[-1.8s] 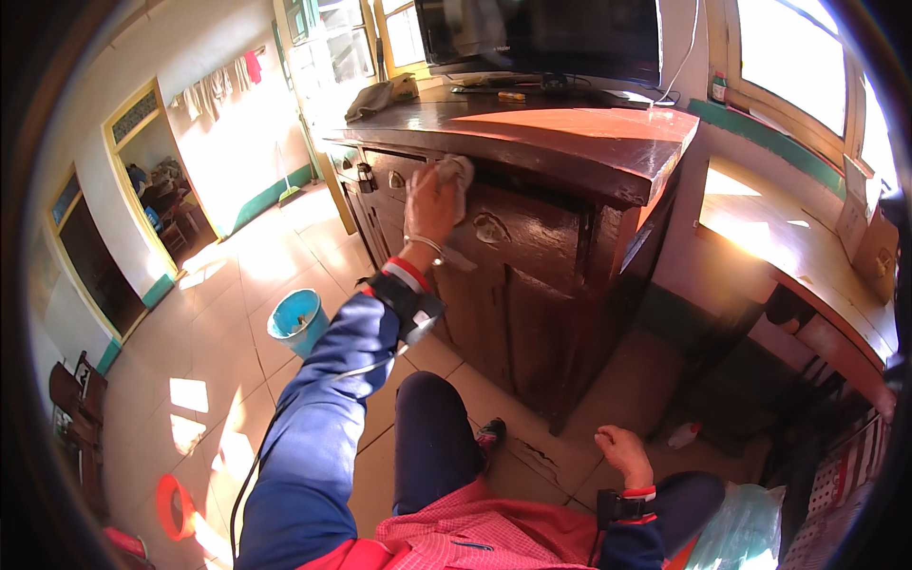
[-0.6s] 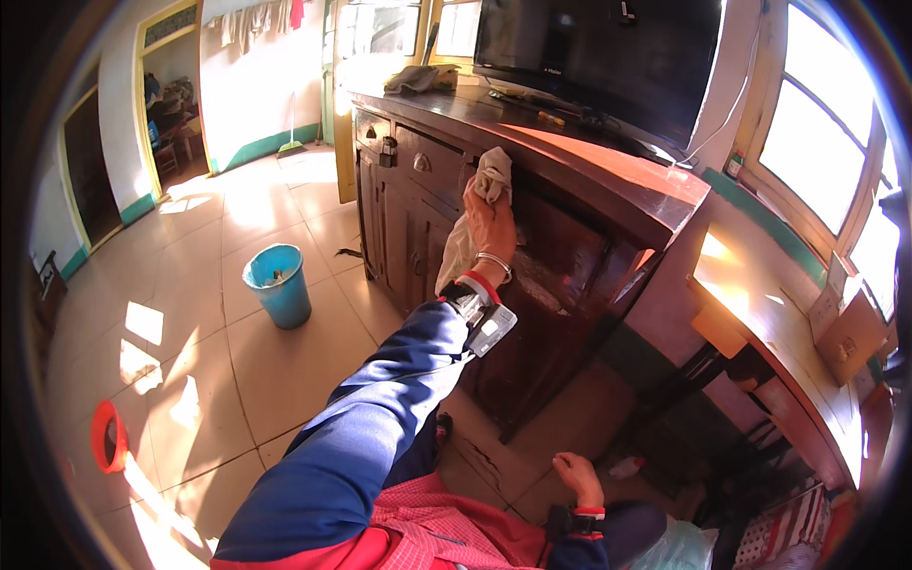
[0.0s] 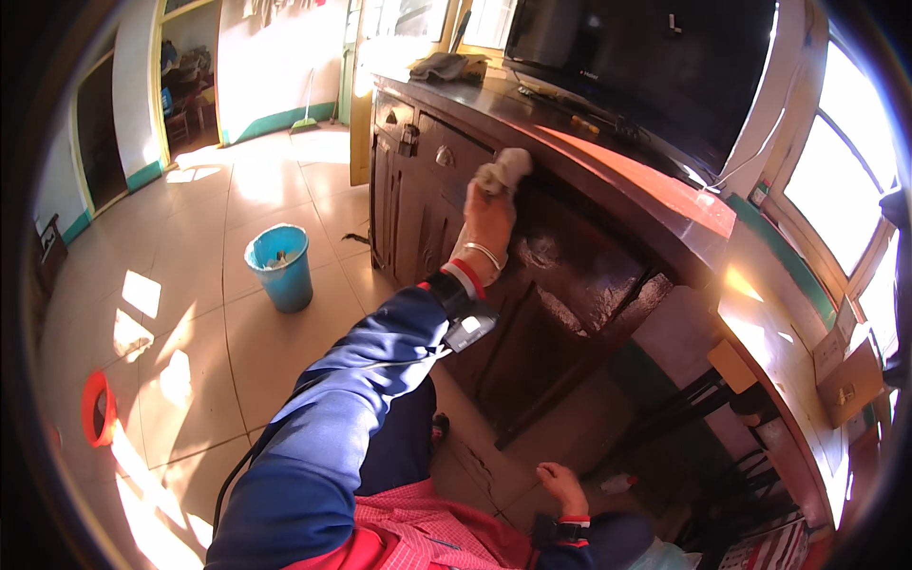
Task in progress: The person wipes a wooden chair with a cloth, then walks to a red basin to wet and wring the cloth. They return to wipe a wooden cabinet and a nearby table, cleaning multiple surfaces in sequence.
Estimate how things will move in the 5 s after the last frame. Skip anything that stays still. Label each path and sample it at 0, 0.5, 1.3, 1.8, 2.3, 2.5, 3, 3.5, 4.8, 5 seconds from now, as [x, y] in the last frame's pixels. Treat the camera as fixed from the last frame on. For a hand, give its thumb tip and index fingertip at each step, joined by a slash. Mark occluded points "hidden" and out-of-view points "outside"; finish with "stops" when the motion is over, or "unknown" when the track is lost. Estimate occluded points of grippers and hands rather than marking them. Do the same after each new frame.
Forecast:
off-white cleaning cloth: [502, 172] [492, 156] [647, 290] [601, 355] [624, 403] [623, 385] [740, 265] [682, 273] [606, 158] [640, 174]
left hand: [503, 179]/[495, 162] [510, 175]/[505, 168] [660, 330]/[681, 295] [586, 373]/[611, 359] [625, 388]/[644, 376] [630, 409]/[631, 384] [535, 366]/[544, 361] [523, 359]/[536, 355] [615, 157]/[598, 169] [643, 186]/[614, 178]
right hand: [539, 470]/[542, 465] [540, 468]/[542, 464] [545, 472]/[548, 470] [540, 470]/[542, 470] [584, 438]/[629, 415] [589, 396]/[631, 376] [734, 256]/[741, 249] [648, 292]/[692, 272] [565, 440]/[566, 428] [577, 446]/[575, 436]

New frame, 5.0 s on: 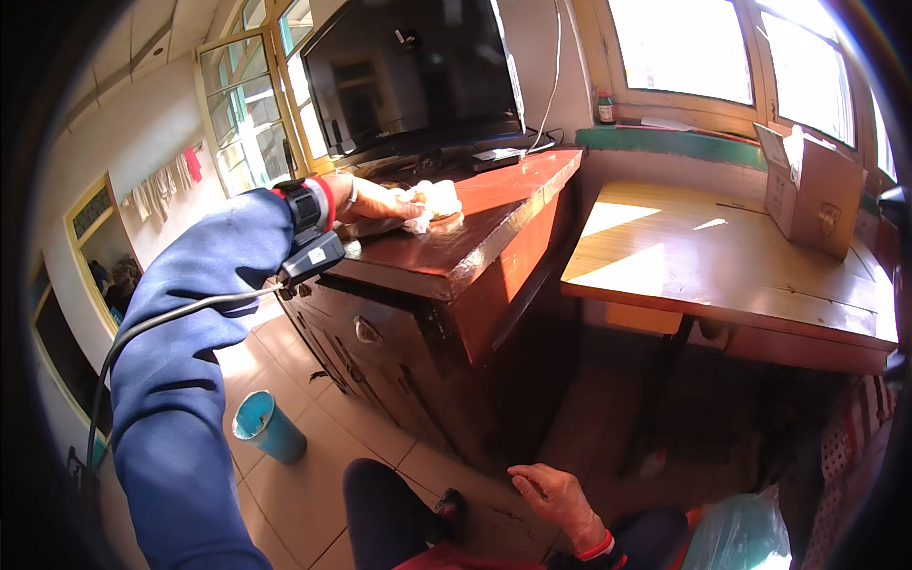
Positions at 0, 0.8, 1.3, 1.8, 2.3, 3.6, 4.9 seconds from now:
off-white cleaning cloth: [426, 204] [574, 179] [575, 168] [584, 160] [546, 187] [348, 221] [337, 295]
left hand: [425, 216]/[414, 223] [580, 183]/[566, 169] [585, 178]/[577, 154] [586, 176]/[593, 151] [533, 219]/[537, 197] [331, 238]/[339, 217] [366, 314]/[360, 312]
right hand: [517, 480]/[514, 472] [578, 465]/[572, 458] [570, 455]/[569, 444] [556, 471]/[561, 462] [519, 500]/[524, 484] [530, 512]/[537, 514] [536, 514]/[545, 508]

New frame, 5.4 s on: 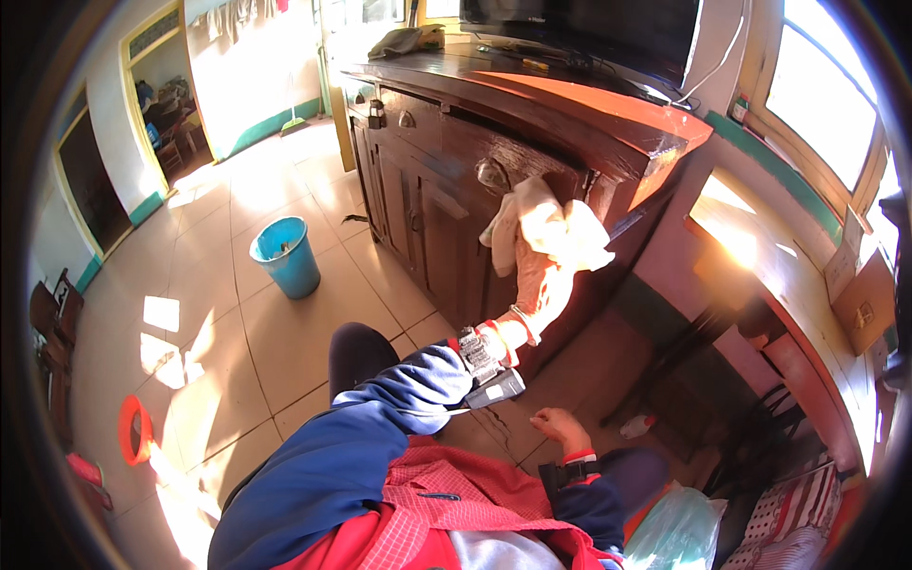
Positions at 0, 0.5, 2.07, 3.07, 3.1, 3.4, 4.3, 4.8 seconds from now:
off-white cleaning cloth: [544, 228] [444, 186] [446, 187] [488, 191] [489, 196] [499, 237] [494, 247] [497, 196]
left hand: [560, 244]/[554, 237] [472, 186]/[476, 188] [460, 187]/[461, 183] [472, 200]/[460, 196] [493, 210]/[476, 188] [509, 249]/[505, 222] [503, 254]/[498, 227] [506, 215]/[500, 186]
right hand: [531, 421]/[537, 416] [539, 421]/[544, 417] [534, 434]/[540, 433] [532, 438]/[538, 438] stops

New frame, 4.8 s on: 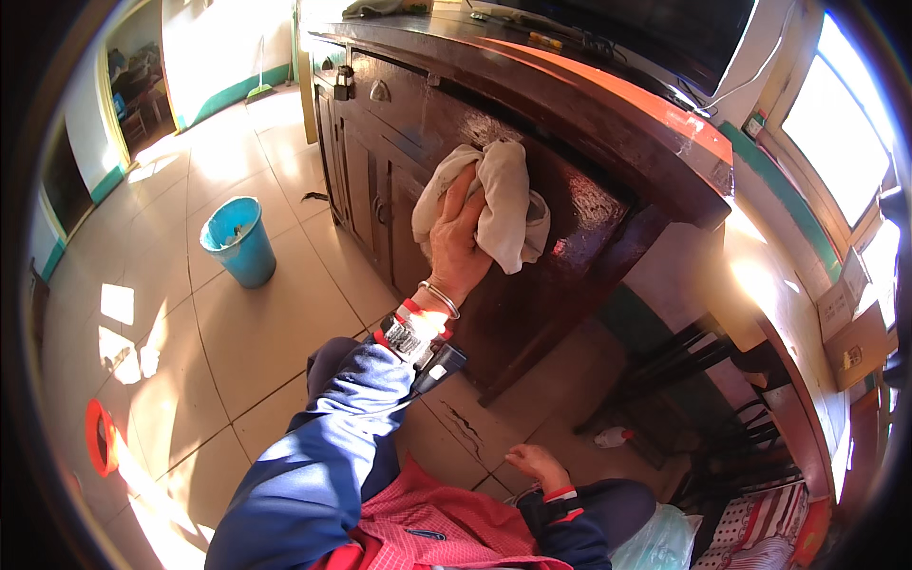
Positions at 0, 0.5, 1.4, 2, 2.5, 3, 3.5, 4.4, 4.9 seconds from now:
off-white cleaning cloth: [492, 199] [478, 252] [490, 235] [479, 217] [475, 209] [470, 234] [468, 217] [478, 224] [475, 210]
left hand: [500, 224]/[497, 188] [480, 244]/[471, 217] [520, 250]/[511, 205] [497, 241]/[510, 205] [493, 234]/[500, 202] [487, 244]/[489, 217] [496, 236]/[502, 211] [502, 247]/[512, 217] [499, 235]/[503, 205]

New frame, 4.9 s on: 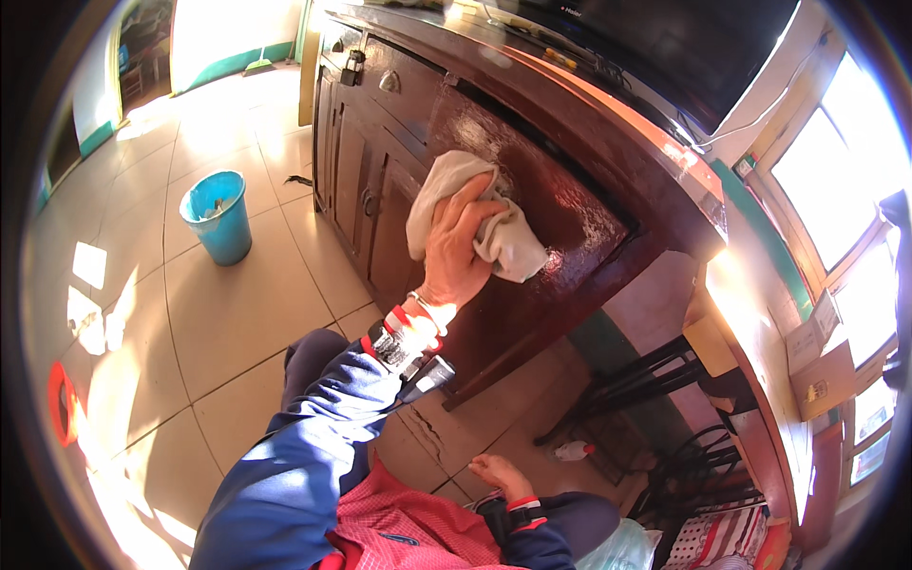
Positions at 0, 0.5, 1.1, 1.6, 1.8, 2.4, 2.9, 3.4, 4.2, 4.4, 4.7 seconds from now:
off-white cleaning cloth: [475, 214] [480, 249] [477, 222] [470, 202] [480, 191] [541, 292] [588, 222] [481, 289] [543, 298] [532, 292] [536, 286]
left hand: [495, 241]/[504, 213] [487, 267]/[504, 242] [493, 251]/[503, 228] [484, 214]/[483, 177] [500, 211]/[506, 160] [546, 313]/[565, 277] [607, 238]/[580, 150] [492, 291]/[481, 248] [564, 298]/[560, 287] [547, 296]/[552, 280] [554, 289]/[554, 277]

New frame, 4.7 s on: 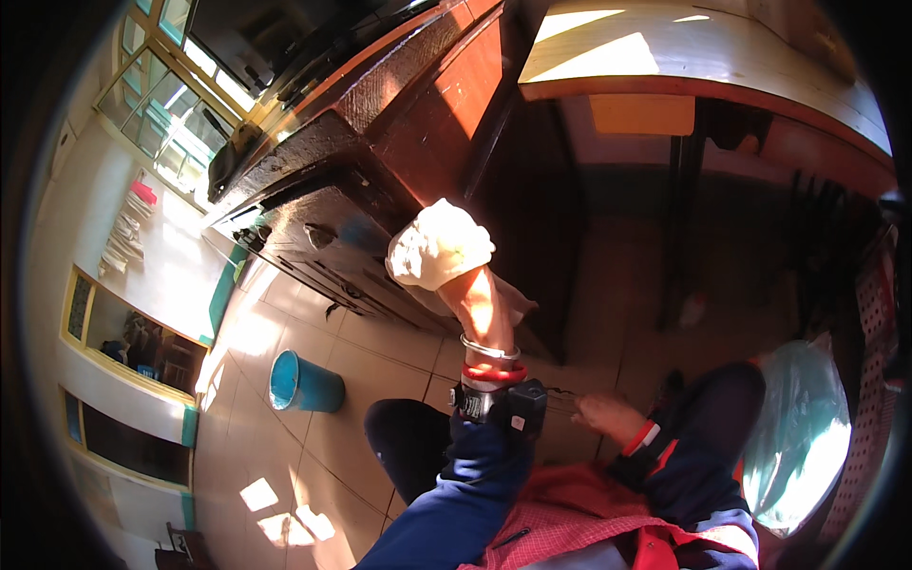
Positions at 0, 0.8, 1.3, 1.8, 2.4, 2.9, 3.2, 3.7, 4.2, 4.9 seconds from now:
off-white cleaning cloth: [442, 248] [509, 320] [385, 269] [460, 282] [473, 311] [471, 329] [480, 342] [410, 272] [512, 318] [471, 256]
left hand: [458, 234]/[451, 224] [513, 309]/[500, 295] [410, 253]/[410, 244] [511, 274]/[489, 263] [481, 305]/[465, 301] [458, 318]/[472, 312] [477, 354]/[460, 328] [386, 321]/[391, 308] [370, 335]/[379, 323] [387, 328]/[395, 315]
right hand: [572, 422]/[582, 411] [580, 415]/[589, 407] [581, 416]/[591, 409] [585, 417]/[595, 410] [591, 418]/[599, 411] [556, 355]/[557, 330] [491, 346]/[478, 337] [451, 294]/[410, 289] [528, 336]/[511, 331] [498, 287]/[464, 278]

